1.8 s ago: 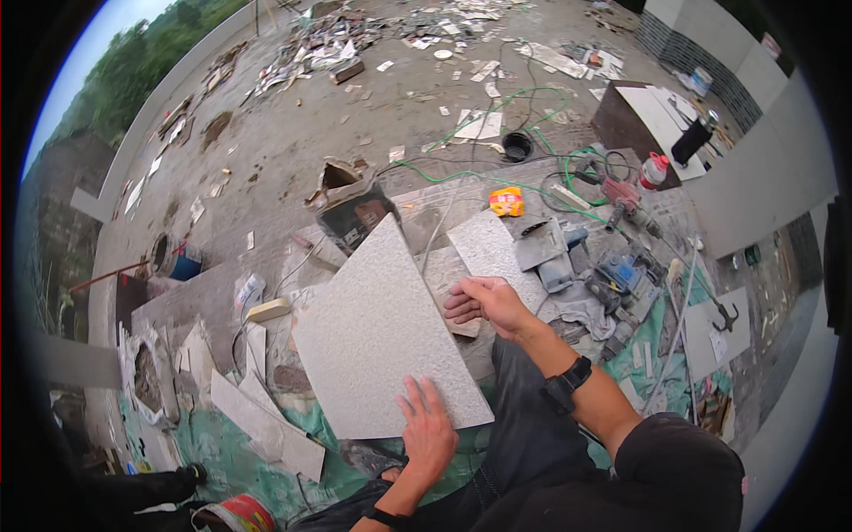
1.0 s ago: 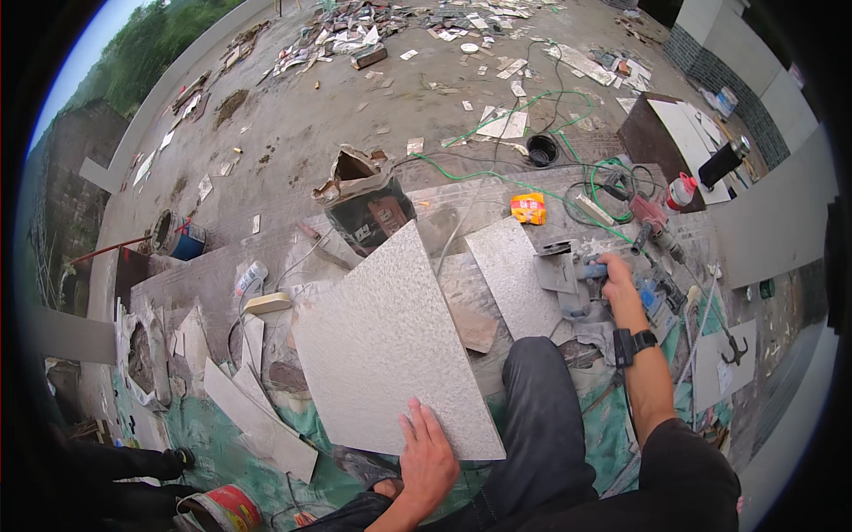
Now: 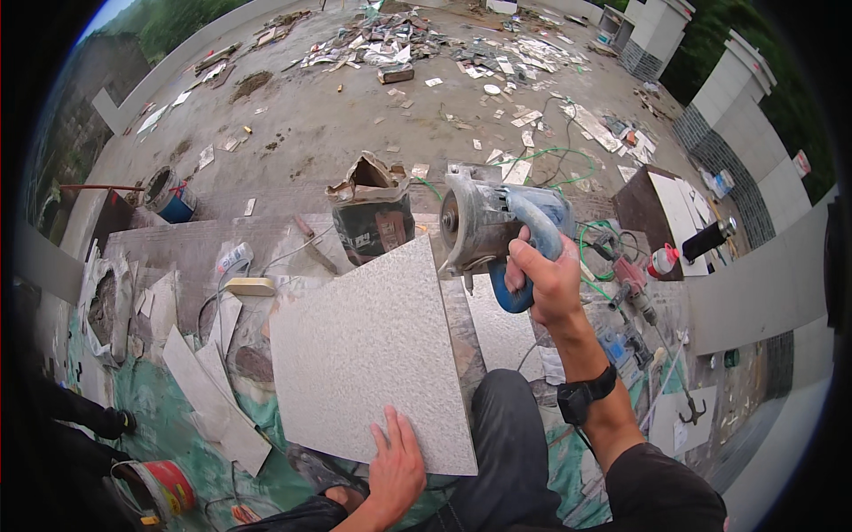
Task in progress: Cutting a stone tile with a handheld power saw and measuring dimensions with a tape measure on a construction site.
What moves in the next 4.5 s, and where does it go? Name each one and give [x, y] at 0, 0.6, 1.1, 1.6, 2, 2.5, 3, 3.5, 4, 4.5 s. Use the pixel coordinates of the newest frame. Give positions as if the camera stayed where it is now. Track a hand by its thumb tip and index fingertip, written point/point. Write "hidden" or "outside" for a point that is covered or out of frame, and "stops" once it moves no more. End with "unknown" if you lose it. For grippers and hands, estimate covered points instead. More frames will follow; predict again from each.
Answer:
blue-handled power saw: [503, 229] [488, 222] [483, 222] [482, 223] [483, 223] [483, 225] stops
right hand: [513, 244]/[521, 241] [497, 233]/[503, 229] [493, 231]/[500, 226] [492, 233]/[500, 228] [492, 233]/[499, 228] [495, 234]/[502, 228] [495, 236]/[503, 229] [493, 238]/[500, 229] [495, 239]/[502, 230] [499, 243]/[503, 233]

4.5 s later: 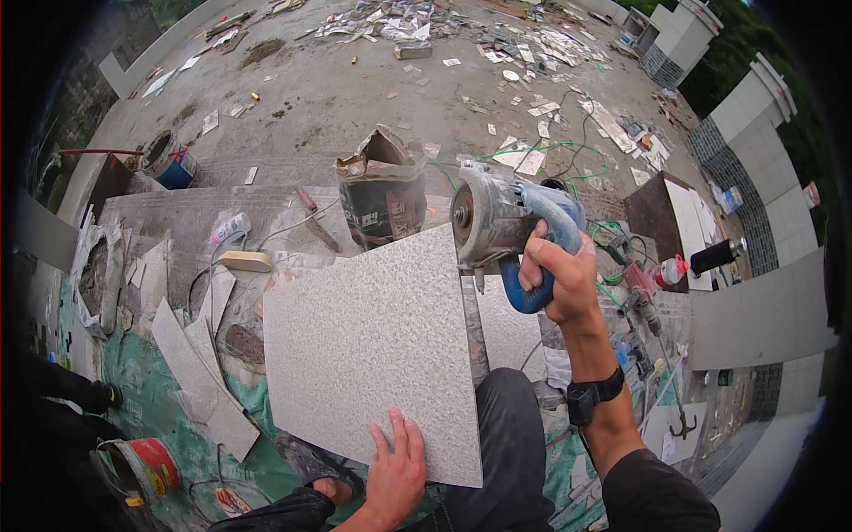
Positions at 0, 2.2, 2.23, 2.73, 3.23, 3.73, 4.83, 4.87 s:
blue-handled power saw: [516, 226] [522, 273] [523, 271] [524, 278] [526, 295] [528, 311] [532, 358] [534, 357]
right hand: [535, 243]/[539, 232] [542, 287]/[546, 273] [541, 287]/[546, 274] [543, 295]/[551, 280] [548, 312]/[554, 297] [550, 330]/[556, 315] [556, 381]/[562, 365] [556, 382]/[563, 366]

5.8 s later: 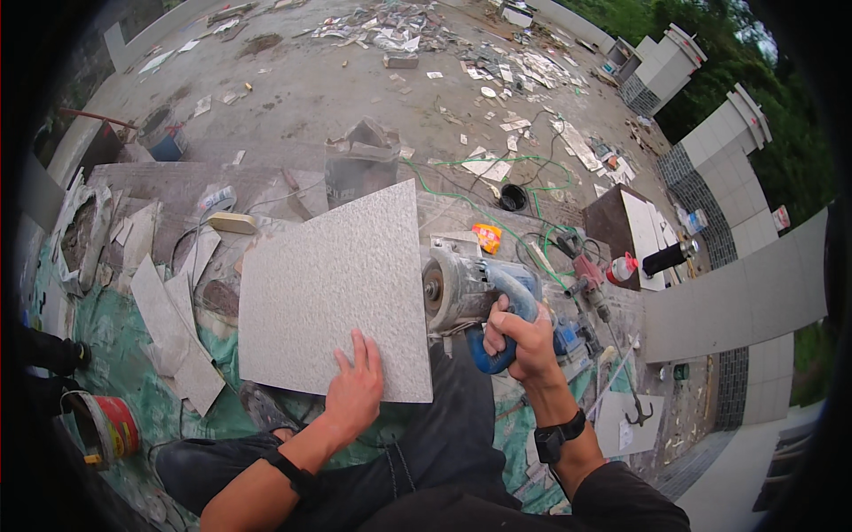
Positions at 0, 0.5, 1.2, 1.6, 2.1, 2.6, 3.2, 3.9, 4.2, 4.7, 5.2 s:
blue-handled power saw: [479, 294] [480, 309] [480, 328] [481, 341] [483, 350] [482, 350] [483, 364] [483, 380] [484, 384] [491, 385] [507, 293]
right hand: [497, 316]/[501, 305] [497, 330]/[501, 319] [497, 348]/[502, 336] [499, 362]/[503, 349] [501, 372]/[505, 357] [502, 370]/[506, 357] [501, 387]/[507, 370] [503, 403]/[508, 388] [505, 408]/[509, 393] [525, 397]/[521, 382] [528, 273]/[524, 276]

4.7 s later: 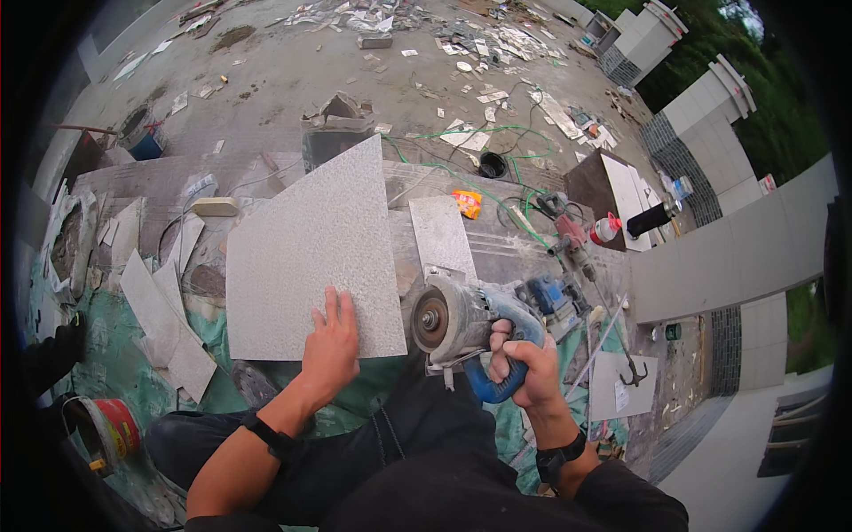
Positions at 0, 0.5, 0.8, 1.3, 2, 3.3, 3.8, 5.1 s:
large speckled stone tile: [317, 261] [311, 264] [316, 269] [308, 282] [233, 244] hidden hidden outside
blue-handled power saw: [474, 332] [488, 250] stops
left hand: [342, 352]/[344, 295] [338, 359]/[328, 295] [337, 362]/[326, 298] [336, 361]/[325, 296] [253, 263]/[254, 260] outside/[213, 514] unknown
right hand: [509, 342]/[504, 328] [508, 229]/[505, 232] [504, 233]/[502, 240] [475, 229]/[469, 240] [337, 196]/[320, 199] unknown

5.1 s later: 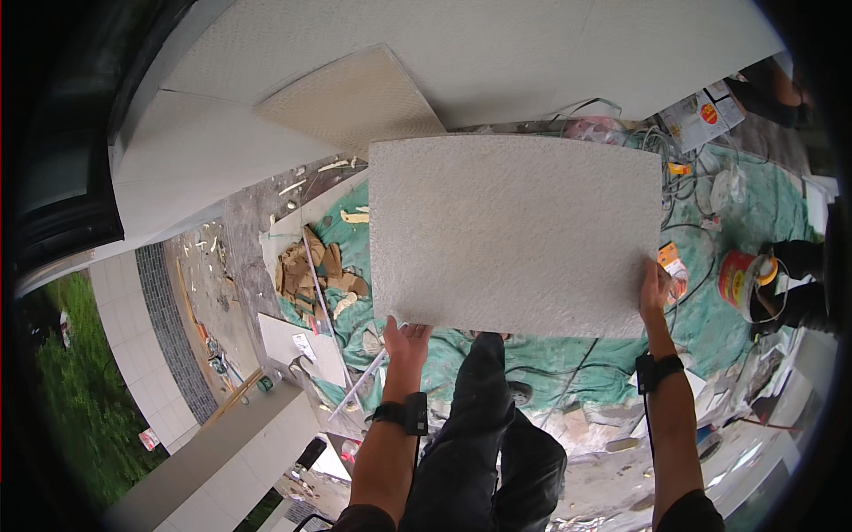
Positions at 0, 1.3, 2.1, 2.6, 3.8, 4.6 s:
large speckled stone tile: [513, 233] [497, 231] [508, 238] [561, 346] outside [604, 475]
left hand: [386, 316]/[407, 322] [346, 271]/[344, 275] [347, 233]/[343, 245] [327, 238]/[333, 235] outside [639, 493]/[652, 494]
right hand: [648, 260]/[648, 278] [631, 310]/[638, 299] [629, 276]/[633, 276] [626, 462]/[615, 461] [340, 469]/[348, 462] [400, 457]/[407, 450]

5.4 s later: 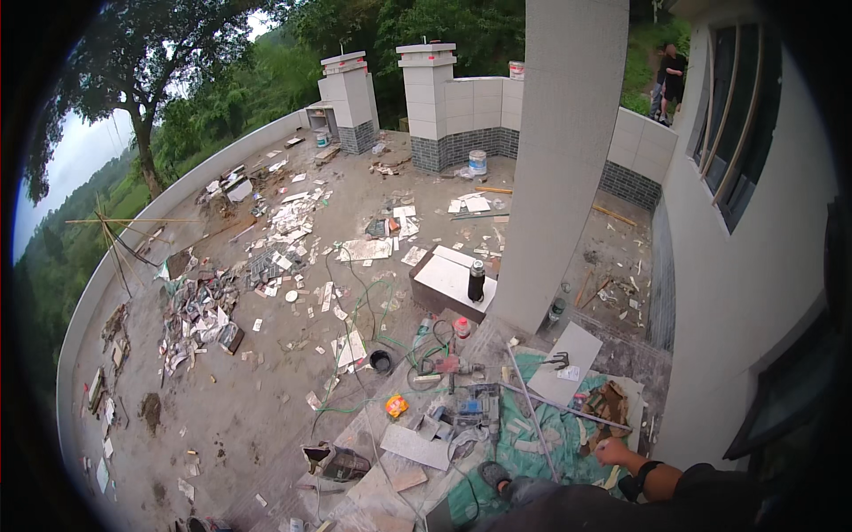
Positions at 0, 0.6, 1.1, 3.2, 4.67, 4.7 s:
long thin metal strip: [530, 406] [530, 406] [530, 406] [286, 401] [315, 378] [316, 378]
left hand: outside outside outside outside [247, 358]/[244, 357] [248, 354]/[246, 353]
right hand: [595, 452]/[597, 457] [604, 454]/[606, 454] [548, 443]/[552, 443] [319, 433]/[326, 436] [306, 401]/[309, 407] [307, 401]/[310, 407]

